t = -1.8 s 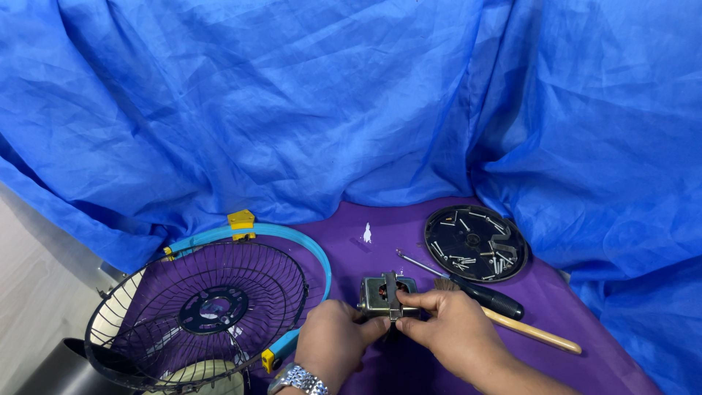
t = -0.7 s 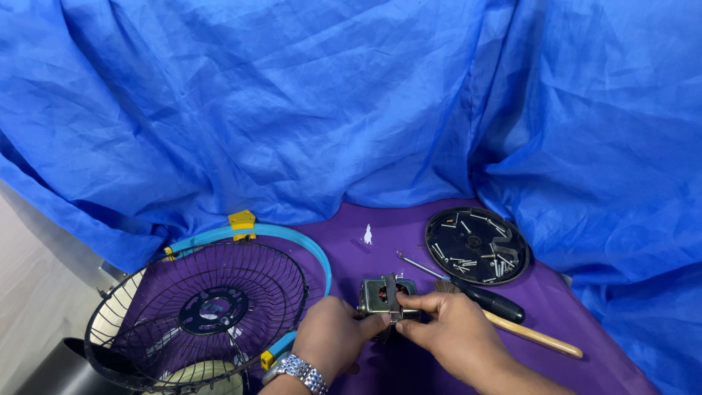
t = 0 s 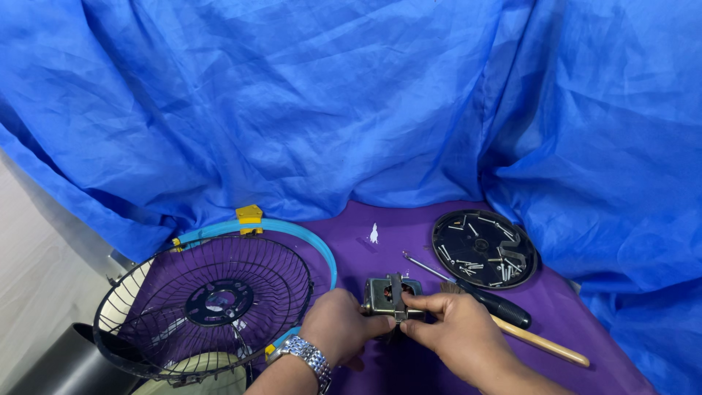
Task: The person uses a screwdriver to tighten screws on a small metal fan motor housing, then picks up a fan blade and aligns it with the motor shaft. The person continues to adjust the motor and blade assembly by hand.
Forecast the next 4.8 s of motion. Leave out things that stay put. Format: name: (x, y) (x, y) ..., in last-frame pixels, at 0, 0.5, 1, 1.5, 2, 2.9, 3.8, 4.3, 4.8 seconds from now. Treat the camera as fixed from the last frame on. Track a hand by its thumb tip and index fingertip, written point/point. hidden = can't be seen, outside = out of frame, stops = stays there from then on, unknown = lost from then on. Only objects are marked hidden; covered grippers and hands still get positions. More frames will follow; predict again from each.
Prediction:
left hand: (393, 322)/(363, 339) (391, 320)/(363, 337) (392, 319)/(364, 343) (392, 316)/(369, 337) (399, 331)/(370, 349) (398, 319)/(373, 338) (396, 327)/(368, 329) (393, 317)/(377, 331) (395, 323)/(369, 333)
right hand: (402, 327)/(404, 301) (399, 324)/(400, 300) (401, 326)/(402, 300) (401, 324)/(402, 300) (405, 323)/(400, 293) (406, 323)/(405, 298) (404, 319)/(407, 324) stops

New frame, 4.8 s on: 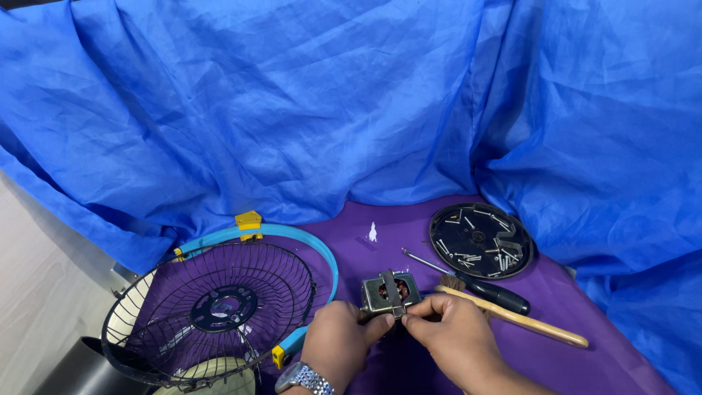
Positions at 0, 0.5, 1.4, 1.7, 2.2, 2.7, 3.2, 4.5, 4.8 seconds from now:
metal fan motor: (391, 294) (390, 292) (393, 299) (391, 300) (391, 301) (391, 302) (391, 306) (388, 306) (380, 305)
left hand: (392, 320)/(367, 331) (389, 320)/(365, 334) (390, 342)/(369, 320) (391, 342)/(373, 313) (381, 335)/(374, 318) (383, 312)/(369, 321) (366, 304)/(362, 316) (383, 324)/(353, 314) (367, 322)/(346, 316)
right hand: (403, 316)/(407, 320) (405, 319)/(404, 321) (422, 326)/(424, 318) (421, 350)/(426, 316) (423, 357)/(421, 312) (421, 333)/(409, 292) (416, 317)/(411, 295) (436, 289)/(440, 292) (458, 249)/(446, 234)

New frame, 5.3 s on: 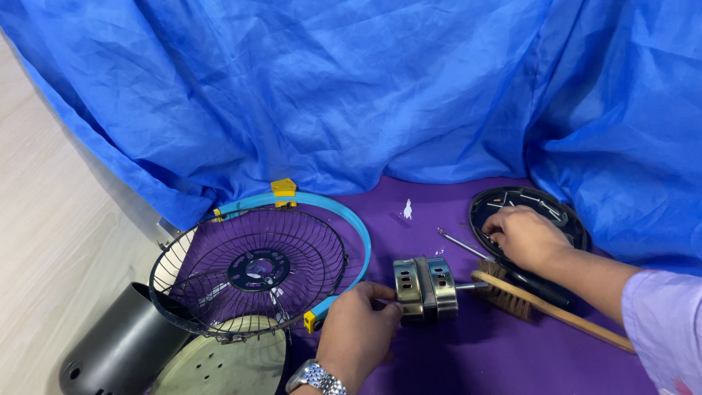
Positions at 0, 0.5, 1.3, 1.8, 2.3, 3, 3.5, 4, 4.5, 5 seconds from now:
long metal screw: hidden hidden (543, 239) (543, 239) (543, 239) (543, 239) (543, 239) (543, 239) (540, 237) (495, 244)
left hand: (396, 307)/(392, 299) (402, 290)/(400, 307) (402, 306)/(401, 318) (406, 298)/(400, 313) (406, 301)/(403, 316) (422, 309)/(408, 314) (427, 306)/(417, 299) (432, 303)/(418, 306) (430, 302)/(421, 313) (429, 302)/(420, 314)
right hand: (495, 235)/(488, 229) (478, 222)/(476, 215) (475, 286)/(470, 281) (460, 305)/(457, 295) (457, 307)/(457, 294) (456, 309)/(457, 293) (452, 313)/(457, 293) (489, 289)/(484, 278) (553, 246)/(551, 240) (504, 247)/(499, 248)

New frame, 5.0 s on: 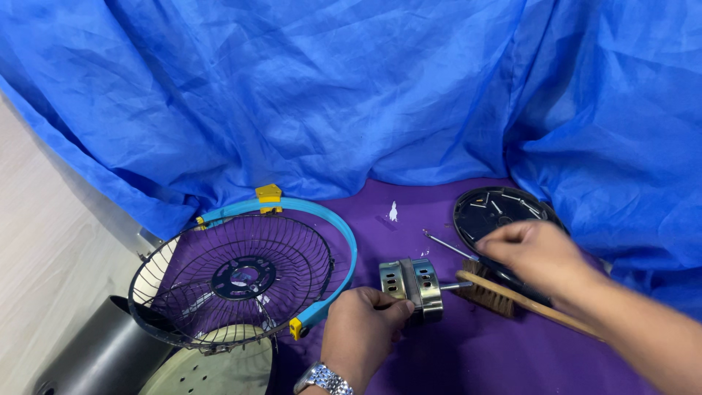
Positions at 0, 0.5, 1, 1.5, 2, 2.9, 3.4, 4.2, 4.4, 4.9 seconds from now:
long metal screw: (474, 246) (425, 309) stops
right hand: (483, 248)/(479, 249) (434, 304)/(437, 313) (435, 308)/(439, 314) (431, 304)/(434, 311) (426, 304)/(432, 309) (428, 311)/(428, 308) (430, 308)/(431, 308) (426, 307)/(437, 309) (430, 313)/(438, 303) (428, 312)/(434, 312)

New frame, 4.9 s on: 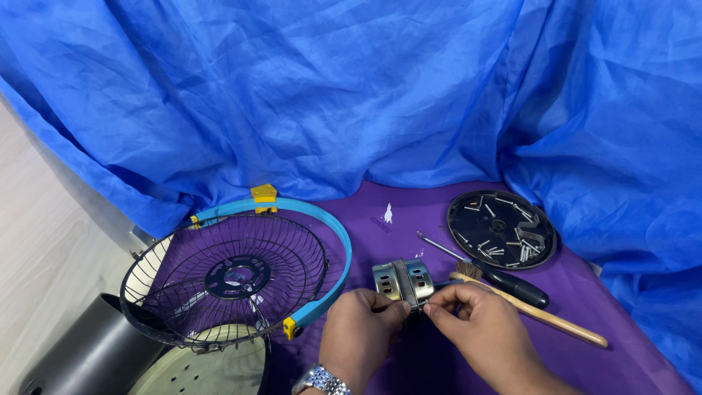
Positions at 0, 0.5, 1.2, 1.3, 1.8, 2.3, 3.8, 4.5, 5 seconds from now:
right hand: (424, 309)/(430, 308) (423, 309)/(432, 302) (425, 309)/(430, 295) (425, 309)/(434, 295) (427, 307)/(435, 305) (428, 299)/(429, 311) (428, 302)/(429, 308) stops

